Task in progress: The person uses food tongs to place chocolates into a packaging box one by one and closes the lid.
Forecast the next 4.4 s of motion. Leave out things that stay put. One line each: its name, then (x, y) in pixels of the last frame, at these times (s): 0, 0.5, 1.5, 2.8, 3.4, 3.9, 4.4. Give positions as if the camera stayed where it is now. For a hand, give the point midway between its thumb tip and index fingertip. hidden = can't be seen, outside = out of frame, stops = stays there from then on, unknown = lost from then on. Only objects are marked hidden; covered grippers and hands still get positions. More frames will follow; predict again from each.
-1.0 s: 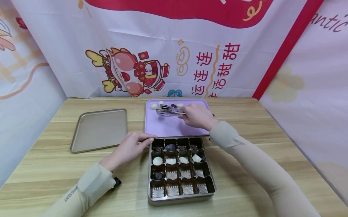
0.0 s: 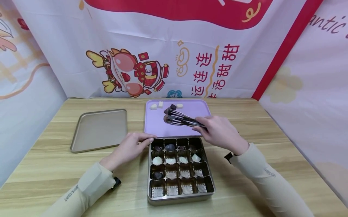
metal food tongs: (189, 122) (193, 135) (196, 158) (203, 132) (191, 104) (182, 104) (178, 107)
round dark chocolate: (169, 116) (169, 134) (171, 165) (172, 175) stops
right hand: (194, 128) (198, 137) (199, 157) (203, 135) (191, 107) (182, 105) (181, 109)

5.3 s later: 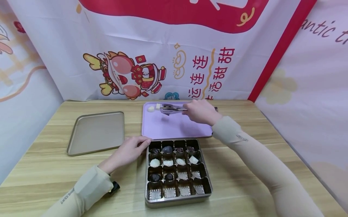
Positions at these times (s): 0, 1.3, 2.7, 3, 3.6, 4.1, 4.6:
metal food tongs: (179, 109) (199, 132) (205, 158) (206, 160) (203, 151) (193, 114) (180, 105)
rectangular brown chocolate: (165, 110) (178, 132) (183, 165) (183, 168) (183, 174) stops
right hand: (182, 113) (203, 134) (213, 161) (211, 163) (203, 150) (195, 119) (184, 110)

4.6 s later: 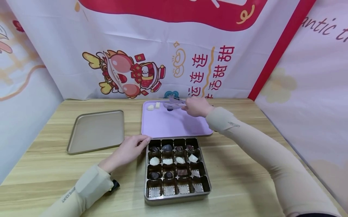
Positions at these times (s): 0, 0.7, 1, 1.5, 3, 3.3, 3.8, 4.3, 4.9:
metal food tongs: (179, 104) (176, 109) (176, 109) (179, 108) (201, 120) (207, 123) (211, 141) (218, 158) (223, 163)
dark heart-shaped chocolate: (170, 108) (169, 108) (169, 108) (171, 108) (186, 114) (190, 117) (189, 137) (193, 158) (195, 173)
right hand: (183, 109) (179, 116) (178, 116) (183, 115) (205, 127) (214, 133) (218, 148) (225, 162) (225, 166)

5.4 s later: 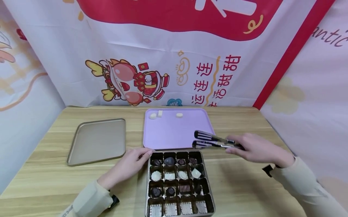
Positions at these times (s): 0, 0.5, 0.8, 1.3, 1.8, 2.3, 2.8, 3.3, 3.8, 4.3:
metal food tongs: (219, 142) (208, 118) (205, 116) (199, 115) (191, 115) (191, 120) (189, 123) (188, 123) (189, 123) (192, 123)
oval white chocolate: (179, 115) (179, 115) (179, 115) (179, 115) (179, 115) (177, 118) (176, 121) stops
right hand: (224, 150) (212, 125) (207, 121) (201, 119) (193, 120) (195, 125) (193, 129) (191, 128) (193, 128) (196, 129)

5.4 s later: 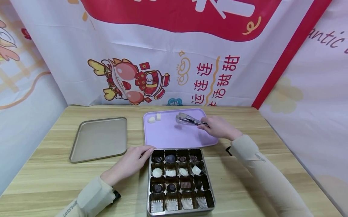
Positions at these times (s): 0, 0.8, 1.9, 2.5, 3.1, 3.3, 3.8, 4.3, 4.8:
metal food tongs: (195, 122) (189, 155) (182, 135) (169, 118) (175, 118) (180, 123) (204, 160) (202, 178) (170, 119)
oval white chocolate: (179, 118) (161, 158) (157, 205) stops
square white chocolate: (158, 116) (158, 116) (158, 116) (157, 116) (159, 113) (162, 116) (173, 161) (173, 204) (173, 204)
right hand: (198, 127) (194, 159) (187, 141) (171, 125) (177, 125) (184, 130) (211, 165) (207, 175) (174, 124)

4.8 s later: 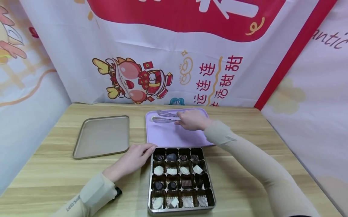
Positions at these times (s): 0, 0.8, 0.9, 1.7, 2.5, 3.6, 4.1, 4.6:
metal food tongs: (172, 118) (174, 117) (182, 123) (213, 189) (201, 140) (205, 130) stops
teardrop-shaped white chocolate: (154, 118) (157, 116) (164, 121) (189, 195) (187, 201) stops
left hand: (154, 148) (154, 148) (154, 148) (154, 148) (154, 148) (79, 136) unknown
right hand: (176, 123) (179, 123) (188, 129) (219, 189) (205, 146) (209, 128) (212, 127) (205, 119)

